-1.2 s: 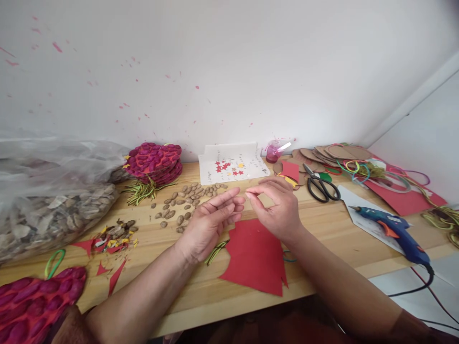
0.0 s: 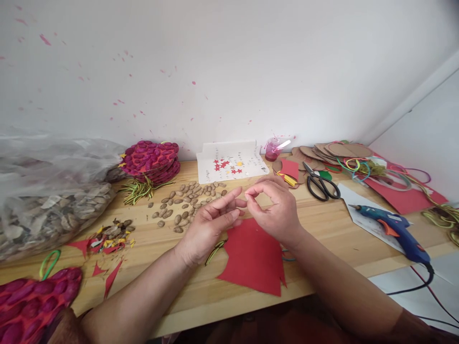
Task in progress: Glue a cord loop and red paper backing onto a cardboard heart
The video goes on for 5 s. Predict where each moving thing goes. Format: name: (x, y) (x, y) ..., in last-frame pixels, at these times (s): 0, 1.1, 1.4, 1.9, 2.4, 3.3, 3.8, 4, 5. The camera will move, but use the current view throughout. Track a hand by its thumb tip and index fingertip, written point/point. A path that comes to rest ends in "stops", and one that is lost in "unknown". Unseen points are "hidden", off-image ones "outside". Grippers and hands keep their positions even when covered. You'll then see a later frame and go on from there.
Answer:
left hand: (240, 211)/(240, 190) (229, 202)/(230, 187) (228, 200)/(229, 185) (231, 202)/(231, 186) (230, 200)/(229, 183) (238, 210)/(237, 184) (237, 208)/(233, 182) (233, 203)/(228, 180) (231, 200)/(225, 180)

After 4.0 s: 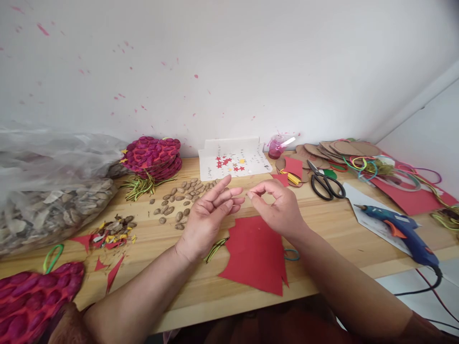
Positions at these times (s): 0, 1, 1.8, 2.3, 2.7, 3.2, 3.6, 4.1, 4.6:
left hand: (235, 201)/(230, 177) (233, 198)/(227, 177) (234, 199)/(228, 178) (233, 201)/(230, 178) (235, 205)/(233, 178) (233, 210)/(245, 183) (232, 211)/(245, 183) (232, 201)/(227, 174) (234, 207)/(233, 177)

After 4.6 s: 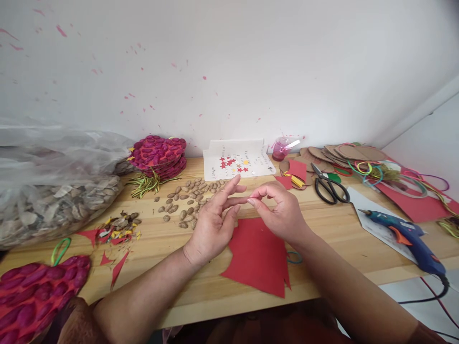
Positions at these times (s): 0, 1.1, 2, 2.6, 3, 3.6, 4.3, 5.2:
left hand: (238, 208)/(238, 177) (234, 209)/(251, 182) (237, 207)/(237, 175) (236, 206)/(242, 177) (241, 203)/(231, 172) (238, 206)/(237, 175) (240, 205)/(239, 178) (257, 256)/(262, 235)
right hand: (253, 199)/(254, 202) (254, 199)/(255, 201) (249, 204)/(251, 209) (253, 199)/(255, 201) (253, 199)/(254, 198) (249, 203)/(250, 209) (256, 192)/(261, 197) (274, 228)/(279, 224)

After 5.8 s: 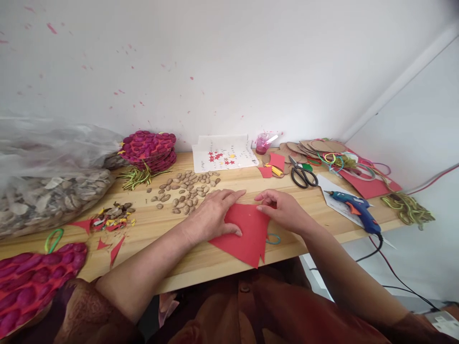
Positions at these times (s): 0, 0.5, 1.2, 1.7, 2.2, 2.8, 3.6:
cardboard heart with red paper backing and cord loop: (244, 232) (245, 223) (249, 224) (250, 204) (250, 206) (241, 184) (233, 178)
left hand: (240, 231)/(244, 192) (242, 208)/(239, 188) (245, 210)/(244, 189) (248, 219)/(240, 169) (232, 205)/(251, 189) (237, 196)/(240, 185) (227, 184)/(226, 176)
right hand: (259, 207)/(257, 202) (261, 199)/(259, 193) (251, 202)/(257, 208) (260, 187)/(263, 195) (273, 170)/(261, 189) (247, 189)/(244, 183) (303, 179)/(302, 174)

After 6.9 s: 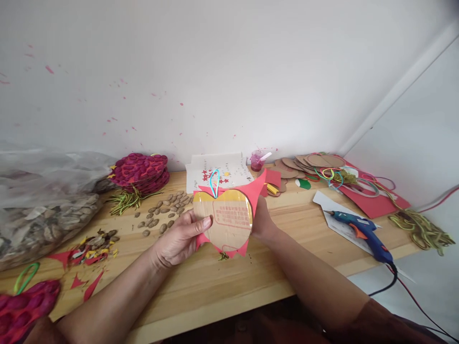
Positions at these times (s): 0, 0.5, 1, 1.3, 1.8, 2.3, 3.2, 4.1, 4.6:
cardboard heart with red paper backing and cord loop: (225, 219) (228, 220) (225, 215) (212, 197) (208, 193) (210, 197) (197, 184) (214, 192) (220, 215)
black scissors: (263, 193) (261, 183) (259, 173) (247, 192) (256, 187) (252, 192) (242, 198) (249, 193) (245, 196)
left hand: (213, 222)/(222, 214) (215, 224)/(225, 212) (213, 217)/(218, 207) (204, 202)/(206, 195) (200, 197)/(200, 190) (208, 204)/(209, 197) (195, 192)/(197, 185) (206, 220)/(218, 206) (226, 239)/(226, 195)

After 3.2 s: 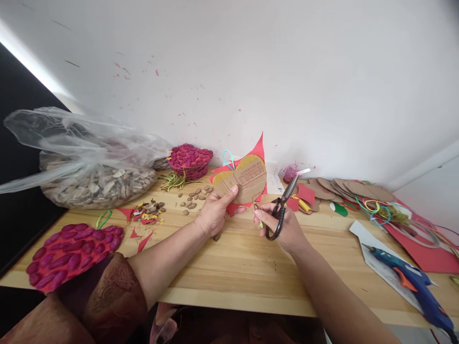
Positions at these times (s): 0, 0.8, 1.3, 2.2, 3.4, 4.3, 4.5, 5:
cardboard heart with red paper backing and cord loop: (242, 182) (257, 193) (256, 215) (237, 201) (245, 205) (227, 187) (229, 186) (232, 190)
black scissors: (281, 205) (288, 202) (283, 204) (247, 236) (282, 207) (273, 208) (273, 208) (267, 211)
left hand: (241, 188)/(240, 183) (254, 214)/(261, 206) (262, 238)/(267, 198) unknown
right hand: (254, 212)/(256, 216) (262, 203)/(261, 208) (259, 208)/(260, 209) (255, 221)/(248, 208) (256, 207)/(267, 211) (262, 217)/(269, 217) (262, 212)/(268, 218) (260, 214)/(260, 220)

